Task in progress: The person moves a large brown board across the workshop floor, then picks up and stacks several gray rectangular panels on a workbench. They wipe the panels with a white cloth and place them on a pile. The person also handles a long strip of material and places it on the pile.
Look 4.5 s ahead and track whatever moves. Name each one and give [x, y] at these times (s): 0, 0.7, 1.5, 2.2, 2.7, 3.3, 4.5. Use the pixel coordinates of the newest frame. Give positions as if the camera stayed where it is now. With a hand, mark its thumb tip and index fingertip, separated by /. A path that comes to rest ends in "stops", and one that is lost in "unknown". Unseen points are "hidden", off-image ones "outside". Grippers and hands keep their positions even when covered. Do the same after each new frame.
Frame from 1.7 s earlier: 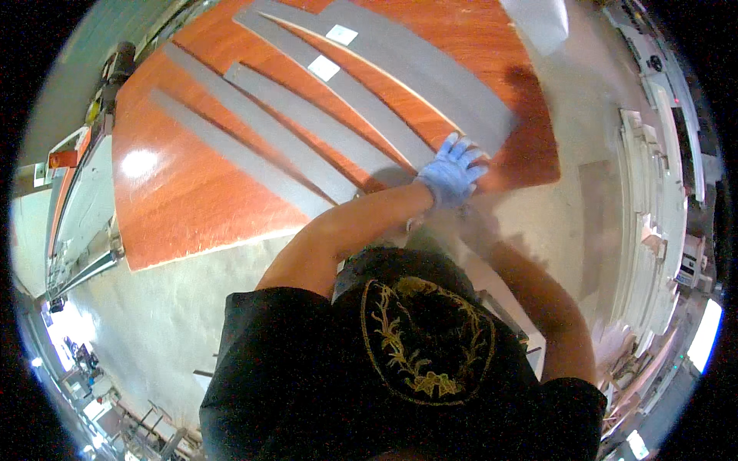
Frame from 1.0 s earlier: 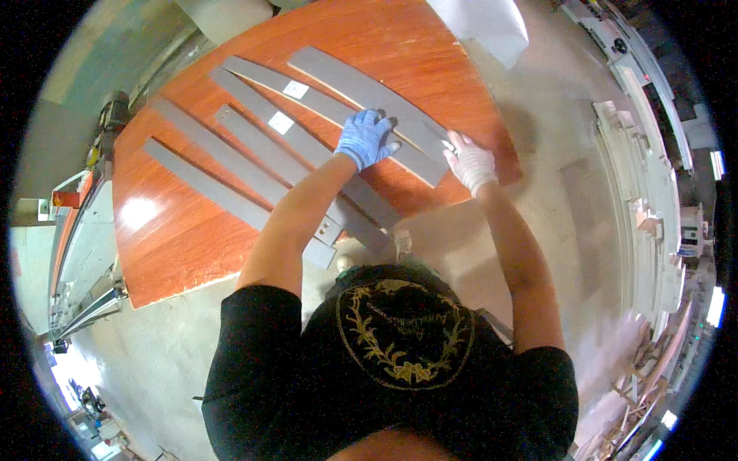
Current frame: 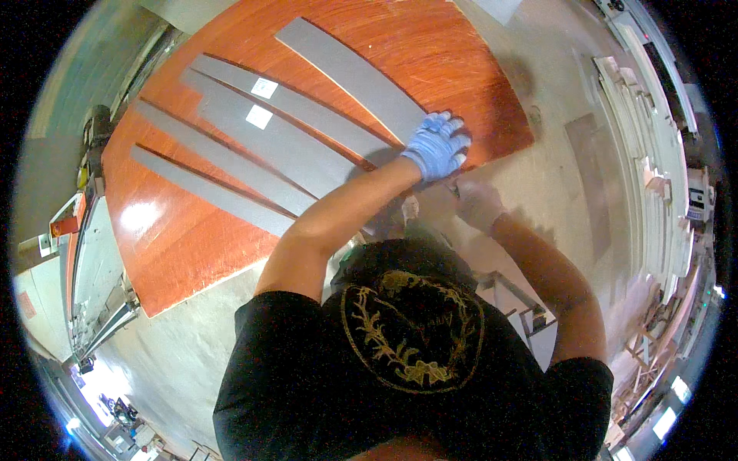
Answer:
bundle of narrow gray panels: [277, 144] [277, 144] [269, 171] [299, 210] [262, 199] [272, 240] [508, 391]
short wide gray panel: [360, 78] [365, 77] [321, 97] [343, 140] [333, 174] [328, 189] [498, 396]
slim metal knife: [454, 186] [471, 128] [487, 60] stops
left hand: [460, 156]/[466, 139] [466, 171]/[472, 148] [298, 215]/[260, 213] [304, 244]/[284, 241] [328, 259]/[306, 241] [352, 269]/[317, 257] [487, 337]/[486, 344]
right hand: [452, 193]/[458, 190] [445, 205]/[449, 207] [356, 139]/[352, 103] [432, 200]/[431, 186] [379, 229]/[376, 228] [359, 205]/[352, 217] [503, 370]/[494, 373]

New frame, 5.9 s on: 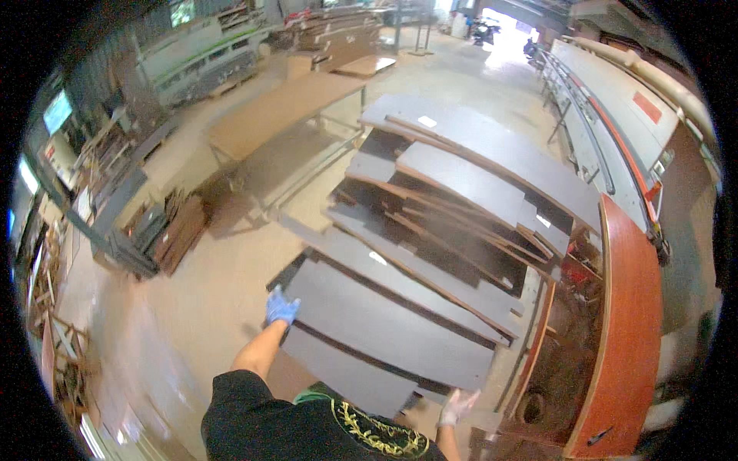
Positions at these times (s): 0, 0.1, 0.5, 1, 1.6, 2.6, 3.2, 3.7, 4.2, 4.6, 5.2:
cart loaded with gray boards: [421, 248] [419, 246] [420, 253] [429, 256] [427, 253] [431, 245] [418, 258] [429, 228] [463, 186] [480, 166] [488, 133]
left hand: [303, 302]/[282, 287] [283, 297]/[267, 295] [293, 297]/[282, 294] [300, 291]/[272, 297] [304, 283]/[277, 286] [289, 277]/[285, 281] [292, 292]/[269, 292] [321, 256]/[295, 260] [375, 208]/[349, 213] [406, 173]/[383, 179] [438, 135]/[419, 141]
right hand: [458, 389]/[475, 388] [434, 396]/[441, 398] [420, 387]/[422, 402] [425, 379]/[425, 392] [427, 377]/[423, 388] [425, 369]/[424, 380] [430, 382]/[428, 393] [459, 344]/[455, 360] [494, 285]/[490, 298] [511, 244]/[508, 254] [522, 186]/[523, 198]

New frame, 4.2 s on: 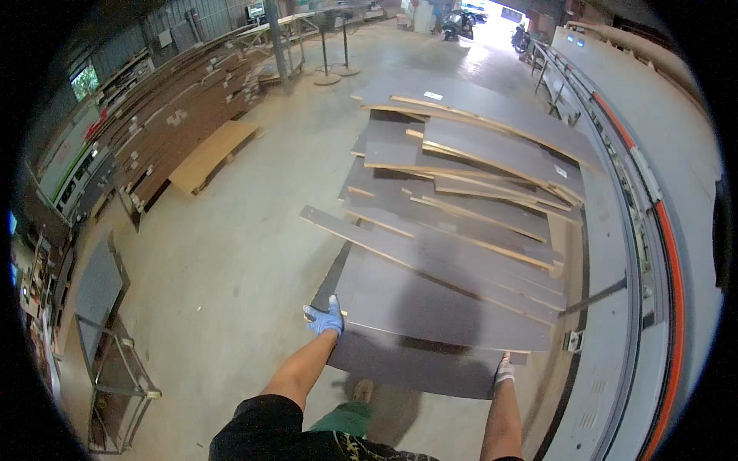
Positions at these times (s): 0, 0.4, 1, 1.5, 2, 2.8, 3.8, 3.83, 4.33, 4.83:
cart loaded with gray boards: [450, 225] [468, 170] [469, 112] [465, 85] [472, 65] [475, 70] [477, 52] [478, 52] [478, 43] [481, 41]
left hand: [332, 299]/[300, 309] [367, 226]/[337, 240] [403, 150]/[379, 164] [417, 112]/[399, 121] [431, 86]/[417, 90] unknown
right hand: [505, 347]/[500, 358] [519, 282]/[515, 292] [521, 196]/[523, 208] [510, 148]/[510, 161] [507, 113]/[507, 124] [504, 91]/[504, 98] [493, 74]/[491, 79] [493, 74]/[492, 79] [485, 60]/[485, 65] [476, 52]/[475, 56]

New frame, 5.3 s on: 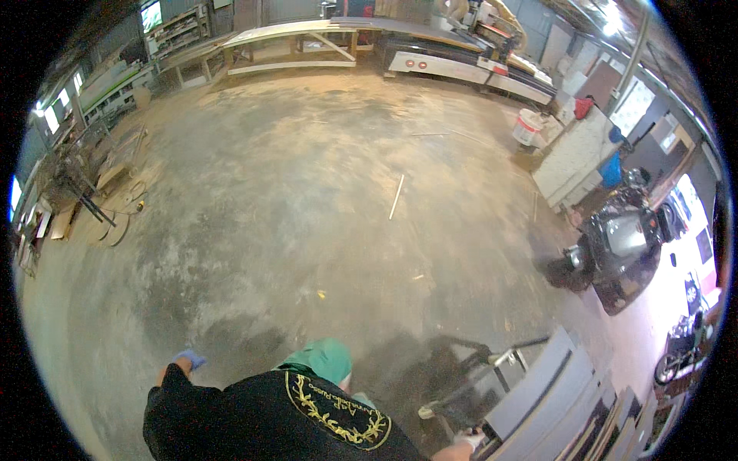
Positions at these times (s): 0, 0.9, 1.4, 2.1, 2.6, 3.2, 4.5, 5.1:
cart loaded with gray boards: [553, 415] [569, 252] hidden hidden hidden hidden hidden hidden
left hand: [206, 361]/[198, 363] [355, 157]/[349, 160] [289, 127]/[285, 133] [274, 108]/[273, 114] [256, 67]/[253, 71] [247, 80]/[247, 85] [237, 42]/[234, 40] [255, 29]/[256, 30]
right hand: [481, 431]/[474, 429] [434, 212]/[436, 215] [376, 140]/[377, 139] [325, 67]/[327, 69] [313, 79]/[316, 82] [277, 51]/[278, 53] [273, 51]/[275, 54] [265, 37]/[266, 39]

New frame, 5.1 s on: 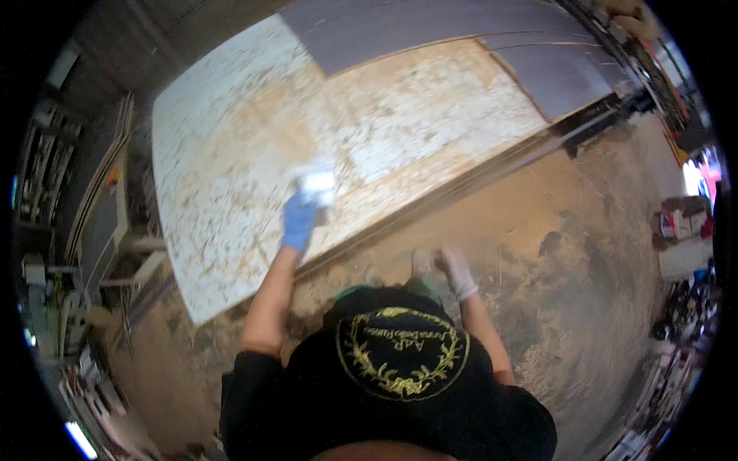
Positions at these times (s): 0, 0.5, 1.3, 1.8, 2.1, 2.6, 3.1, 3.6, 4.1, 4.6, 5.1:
long white label strip: [316, 184] [413, 215] [458, 247] [375, 193] [360, 184] [297, 127] [297, 156] [298, 162] [290, 176] [284, 167] [287, 168]
small white label sticker: hidden hidden hidden hidden [353, 123] [316, 67] [293, 20] [290, 35] stops
small white label sticker: hidden hidden hidden hidden hidden hidden hidden hidden [270, 152] [266, 132] [282, 89]
left hand: [317, 200]/[318, 195] [355, 206]/[361, 183] [409, 244]/[401, 173] [374, 190]/[371, 163] [361, 161]/[347, 133] [299, 141]/[287, 131] [293, 172]/[287, 170] [288, 168]/[284, 172] [284, 177]/[270, 173] [282, 169]/[271, 165] [284, 176]/[273, 170]
right hand: [444, 252]/[438, 248] [433, 212]/[429, 197] [447, 245]/[441, 246] [412, 178]/[414, 144] [371, 145]/[371, 130] [330, 66]/[329, 69] [299, 30]/[299, 25] [273, 51]/[281, 43] [283, 156]/[274, 146] [275, 132]/[274, 133] [298, 104]/[292, 90]

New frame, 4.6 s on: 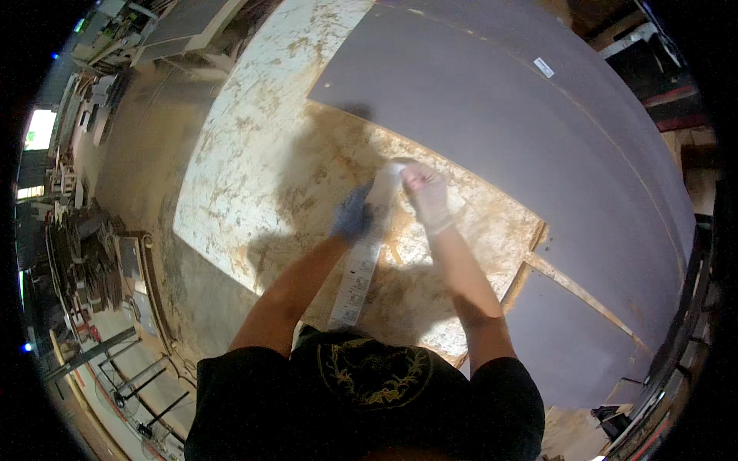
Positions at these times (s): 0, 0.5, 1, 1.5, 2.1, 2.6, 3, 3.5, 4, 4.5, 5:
long white label strip: [364, 254] [367, 247] [368, 260] [355, 342] [389, 389] [433, 428] [461, 421] [499, 412] [492, 392] [533, 395] [548, 395]
small white label sticker: [398, 171] [472, 129] [478, 139] stops
left hand: [374, 206]/[371, 185] [370, 208]/[369, 186] [375, 201]/[376, 178] [381, 329]/[409, 314] [372, 383]/[381, 376] [459, 419]/[466, 408] [495, 412]/[499, 403] [504, 409]/[506, 400] [498, 386]/[500, 377] [535, 392]/[542, 382] [549, 395]/[554, 387]
right hand: [409, 171]/[407, 167] [465, 161]/[479, 136] [398, 218]/[417, 193] [391, 363]/[426, 339] [387, 418]/[397, 412] [409, 446]/[414, 444] [421, 445]/[425, 443] [484, 426]/[498, 424] [483, 410]/[485, 408] [521, 412]/[523, 409] [539, 415]/[550, 406]

